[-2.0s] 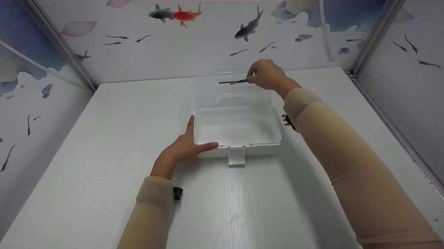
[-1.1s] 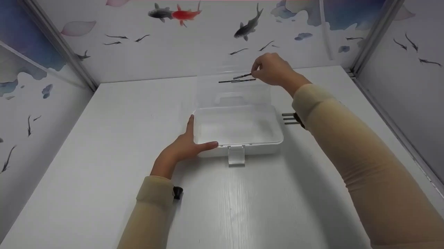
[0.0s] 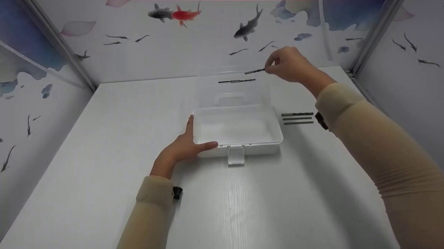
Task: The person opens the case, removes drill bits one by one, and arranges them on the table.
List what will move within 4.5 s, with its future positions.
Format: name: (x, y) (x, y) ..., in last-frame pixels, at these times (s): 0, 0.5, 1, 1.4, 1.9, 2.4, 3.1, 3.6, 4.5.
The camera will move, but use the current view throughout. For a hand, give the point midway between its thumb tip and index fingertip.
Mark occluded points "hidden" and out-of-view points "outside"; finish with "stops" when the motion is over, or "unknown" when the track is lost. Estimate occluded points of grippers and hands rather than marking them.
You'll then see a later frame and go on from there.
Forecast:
medium dark drill bit: (256, 71) (263, 76) (270, 81) (276, 88) (283, 100) (289, 110) (296, 121) (298, 125) (297, 126)
right hand: (268, 72) (276, 77) (283, 83) (289, 89) (296, 100) (302, 111) (306, 121) (309, 126) (307, 127)

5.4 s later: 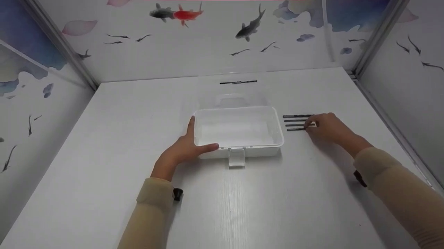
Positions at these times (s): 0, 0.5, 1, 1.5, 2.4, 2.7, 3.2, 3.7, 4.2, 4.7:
right hand: (307, 131) (307, 131) (309, 129) (312, 117) (289, 71) (272, 67) (256, 71) (251, 80) stops

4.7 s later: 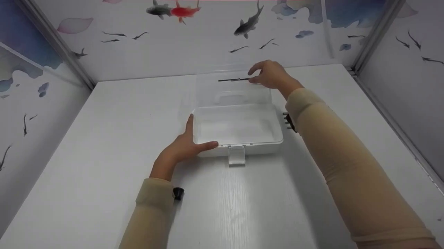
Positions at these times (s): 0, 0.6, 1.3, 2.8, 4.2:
thin dark drill bit: (242, 80) (242, 80) (242, 81) (242, 77) (251, 87)
right hand: (252, 80) (252, 82) (253, 84) (254, 79) (265, 89)

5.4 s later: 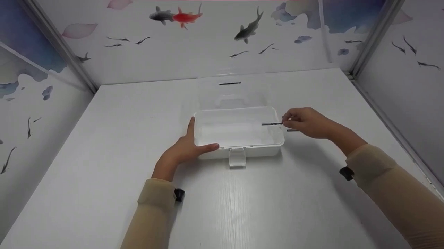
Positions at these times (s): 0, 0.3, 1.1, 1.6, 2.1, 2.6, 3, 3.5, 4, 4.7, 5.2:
thin dark drill bit: (273, 124) (281, 127) (295, 129) (299, 132) (302, 135) stops
right hand: (286, 125) (293, 128) (307, 131) (310, 133) (313, 135) (311, 135) (311, 134) (309, 134) (310, 136) (311, 136) (314, 131)

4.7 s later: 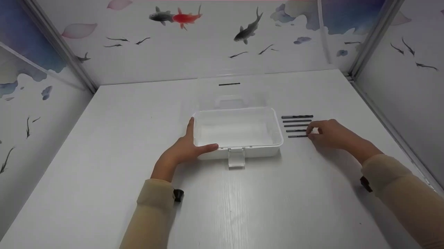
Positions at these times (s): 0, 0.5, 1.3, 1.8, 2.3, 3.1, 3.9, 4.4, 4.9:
right hand: (310, 137) (313, 131) (310, 102) (294, 69) (260, 63) (237, 85) (243, 90) stops

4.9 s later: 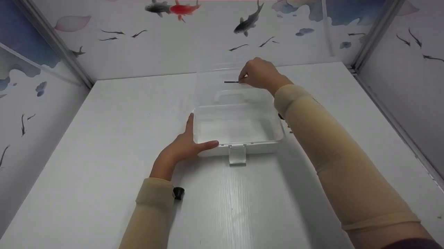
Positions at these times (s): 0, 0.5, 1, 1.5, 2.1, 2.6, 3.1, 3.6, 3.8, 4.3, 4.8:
short thin dark drill bit: (234, 82) (236, 80) (235, 72) (249, 66) (273, 73) (288, 90) (297, 108) (299, 126) (299, 128) (299, 135) (301, 135)
right hand: (244, 84) (245, 82) (245, 76) (261, 68) (286, 75) (300, 93) (308, 111) (309, 128) (309, 130) (308, 137) (310, 137)

